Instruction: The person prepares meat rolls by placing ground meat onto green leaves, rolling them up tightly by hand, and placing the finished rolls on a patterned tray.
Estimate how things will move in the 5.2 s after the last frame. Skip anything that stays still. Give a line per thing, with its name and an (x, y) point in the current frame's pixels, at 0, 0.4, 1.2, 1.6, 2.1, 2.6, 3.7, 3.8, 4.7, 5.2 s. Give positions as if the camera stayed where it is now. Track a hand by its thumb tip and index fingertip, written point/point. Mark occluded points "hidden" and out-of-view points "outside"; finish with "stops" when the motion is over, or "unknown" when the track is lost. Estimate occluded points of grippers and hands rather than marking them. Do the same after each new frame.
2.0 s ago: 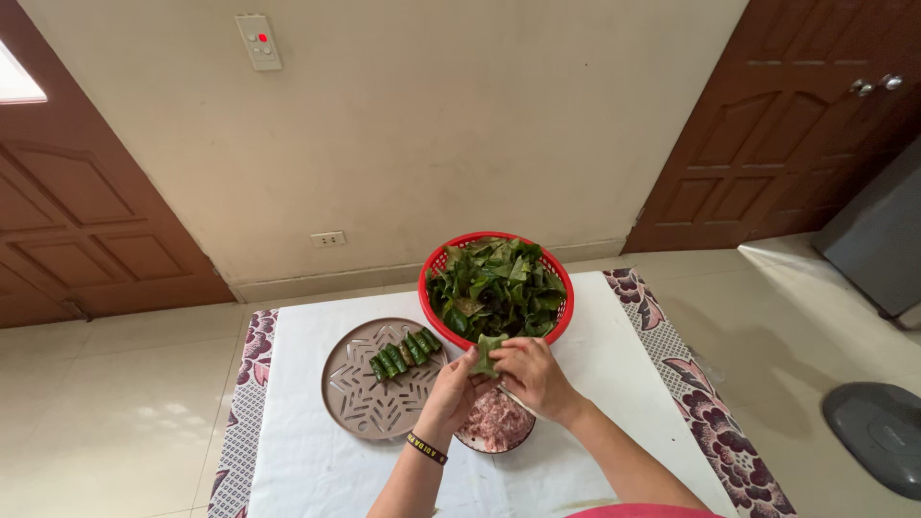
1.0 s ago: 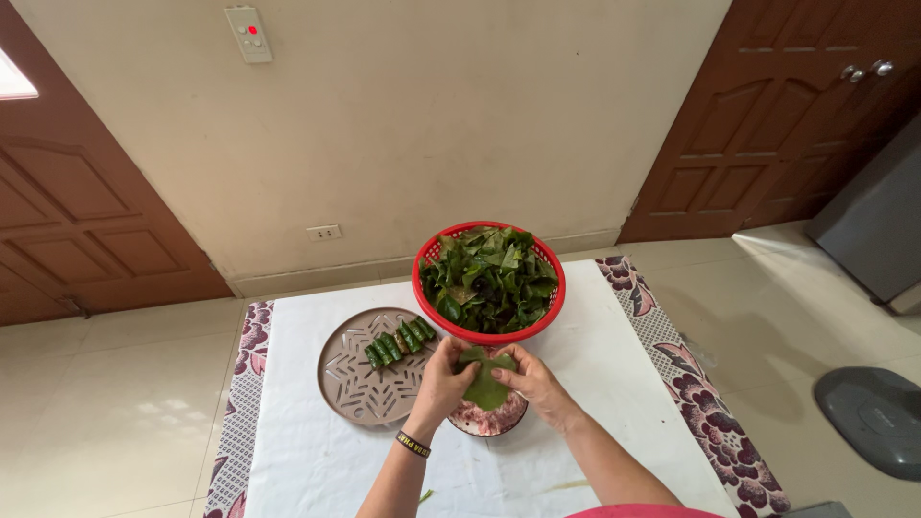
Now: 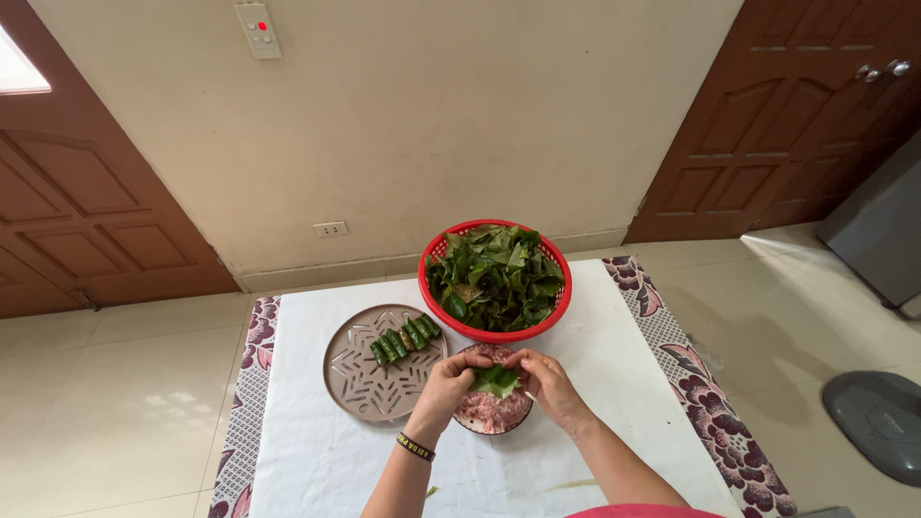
green leaf (meat roll wrapper): (495, 380) (494, 378) (441, 384) (432, 405) (437, 406) (438, 405) (473, 384) (470, 386) (478, 391) (482, 390)
metal spoon: (527, 393) (527, 393) (495, 369) (464, 396) (467, 414) (474, 418) (488, 374) (490, 369) hidden hidden
portion of ground meat: hidden hidden hidden hidden hidden (461, 407) (470, 363) (470, 358) (481, 368) (478, 366)
left hand: (476, 372)/(491, 364) (470, 367)/(472, 351) (436, 369)/(440, 371) (424, 388)/(428, 392) (425, 389)/(431, 386) (426, 390)/(432, 387) (469, 369)/(473, 360) (464, 368)/(470, 358) (475, 371)/(481, 359) (476, 370)/(488, 363)
right hand: (525, 363)/(511, 367) (511, 369)/(509, 344) (520, 392)/(512, 366) (496, 416)/(477, 389) (498, 443)/(476, 412) (501, 446)/(487, 418) (521, 405)/(501, 378) (519, 395)/(502, 372) (484, 382)/(481, 357) (486, 372)/(479, 354)

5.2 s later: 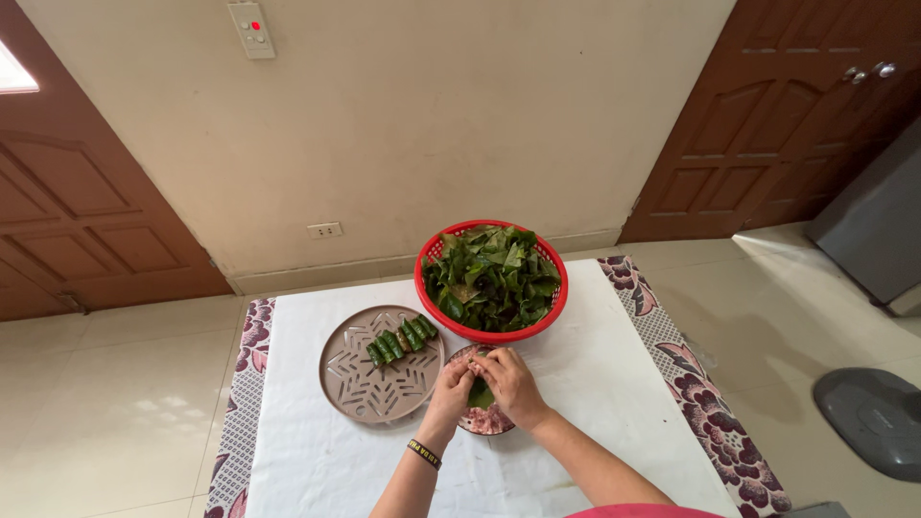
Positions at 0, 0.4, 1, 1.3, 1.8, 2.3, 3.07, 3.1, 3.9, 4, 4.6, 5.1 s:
right hand: (483, 373)/(476, 355) (482, 368)/(479, 354) (485, 380)/(485, 354) (486, 378)/(486, 368) (497, 396)/(491, 373) (487, 377)/(491, 370) (482, 379)/(480, 365) (484, 379)/(480, 365) (493, 377)/(488, 365) (497, 372)/(491, 355) (490, 373)/(486, 366) (496, 396)/(496, 388)

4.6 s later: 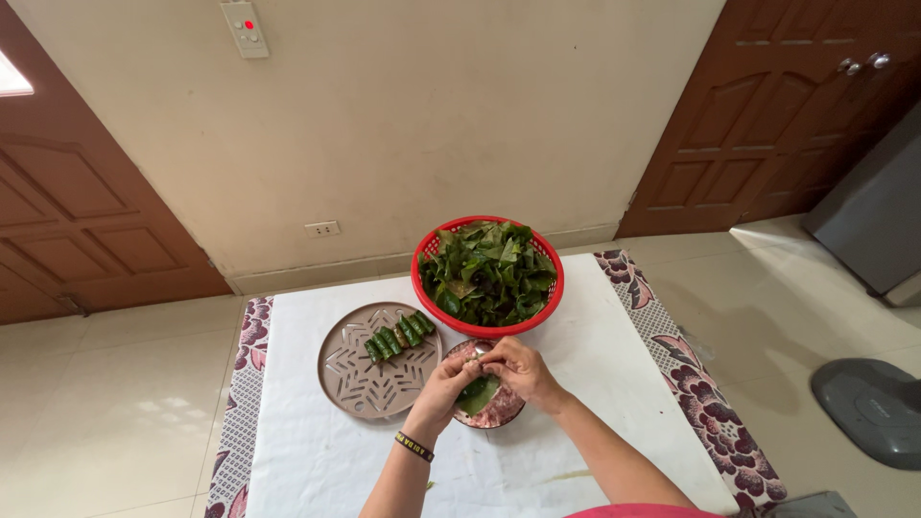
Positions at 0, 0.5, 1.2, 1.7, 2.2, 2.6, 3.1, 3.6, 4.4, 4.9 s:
green leaf (meat roll wrapper): (478, 390) (463, 382) (470, 383) (473, 381) (477, 381) (477, 381) (476, 377) (477, 373) (481, 340) (492, 345)
left hand: (475, 364)/(486, 363) (459, 361)/(465, 356) (466, 364)/(469, 356) (468, 361)/(472, 354) (460, 356)/(479, 355) (470, 360)/(481, 352) (472, 355)/(480, 348) (469, 351)/(476, 343) (477, 352)/(477, 348) (484, 366)/(482, 349)
right hand: (486, 369)/(483, 362) (493, 391)/(493, 384) (482, 358)/(478, 357) (485, 354)/(481, 347) (487, 359)/(480, 356) (486, 355)/(480, 353) (484, 358)/(480, 350) (495, 356)/(483, 346) (492, 350)/(485, 346) (501, 347)/(496, 344)

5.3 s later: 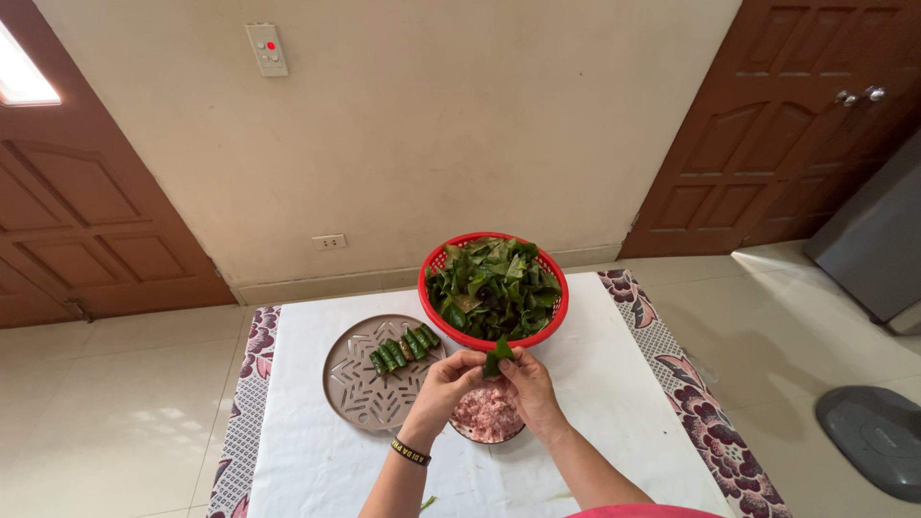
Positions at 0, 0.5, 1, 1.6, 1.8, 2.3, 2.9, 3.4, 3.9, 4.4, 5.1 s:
green leaf (meat roll wrapper): (497, 358) (488, 355) (484, 358) (469, 355) (457, 360) (460, 364) (463, 370) (409, 376) (361, 368) (365, 369) (371, 370)
left hand: (479, 370)/(487, 363) (482, 367)/(478, 364) (481, 368)/(477, 363) (456, 358)/(463, 356) (447, 360)/(451, 359) (449, 361)/(453, 364) (452, 366)/(457, 367) (399, 373)/(402, 371) (363, 364)/(359, 362) (361, 365)/(362, 365) (433, 361)/(422, 349)
right hand: (505, 361)/(500, 360) (493, 361)/(488, 362) (492, 363)/(489, 358) (473, 375)/(471, 358) (459, 385)/(460, 363) (468, 380)/(464, 369) (471, 388)/(466, 375) (467, 406)/(464, 385) (480, 408)/(473, 390) (487, 395)/(479, 381) (515, 288)/(520, 285)

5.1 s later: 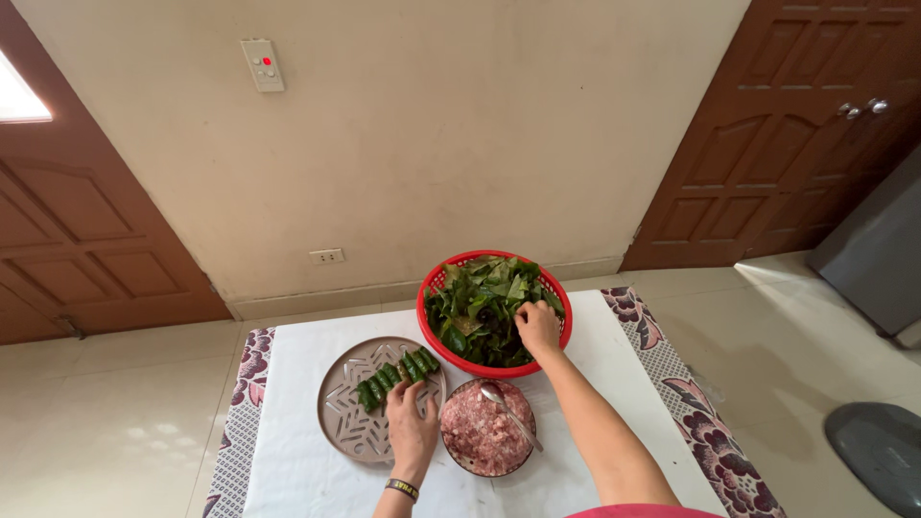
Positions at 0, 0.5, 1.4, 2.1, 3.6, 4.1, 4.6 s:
broad green leaf: (527, 309) (518, 347) (497, 397) (487, 408) (498, 419) (467, 445) (478, 440)
left hand: (431, 397)/(419, 384) (480, 384)/(476, 369) (480, 388)/(485, 385) (493, 404)/(492, 402) (467, 428)/(475, 429) (454, 435)/(464, 425) (462, 436)/(465, 428)
right hand: (516, 316)/(520, 312) (535, 344)/(532, 339) (515, 399)/(507, 369) (507, 417)/(495, 405) (528, 412)/(521, 411) (497, 428)/(500, 395) (502, 422)/(501, 415)

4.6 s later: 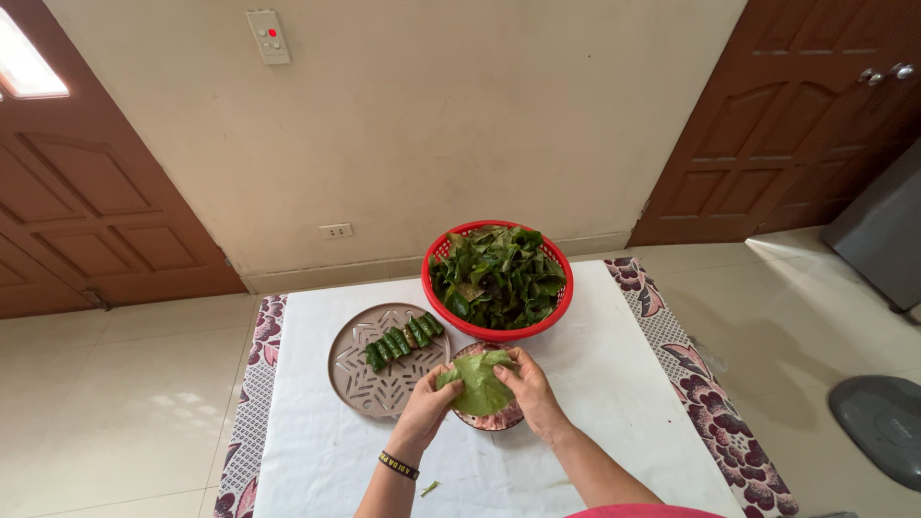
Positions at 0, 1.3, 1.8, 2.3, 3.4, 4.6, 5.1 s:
broad green leaf: (476, 383) (450, 367) (454, 351) (481, 362) (483, 372) (430, 374) (434, 407)
pale green leaf: (486, 377) (511, 322) (520, 312) stops
left hand: (461, 378)/(464, 373) (451, 356)/(447, 349) (445, 348)/(448, 342) (457, 355)/(475, 359) (474, 360)/(480, 363) (424, 369)/(419, 366) (426, 393)/(426, 394)
right hand: (499, 366)/(498, 360) (509, 320)/(509, 287) (486, 355)/(478, 361) (491, 348)/(490, 340) (492, 346)/(485, 333) (467, 411)/(458, 402) (521, 394)/(516, 365)

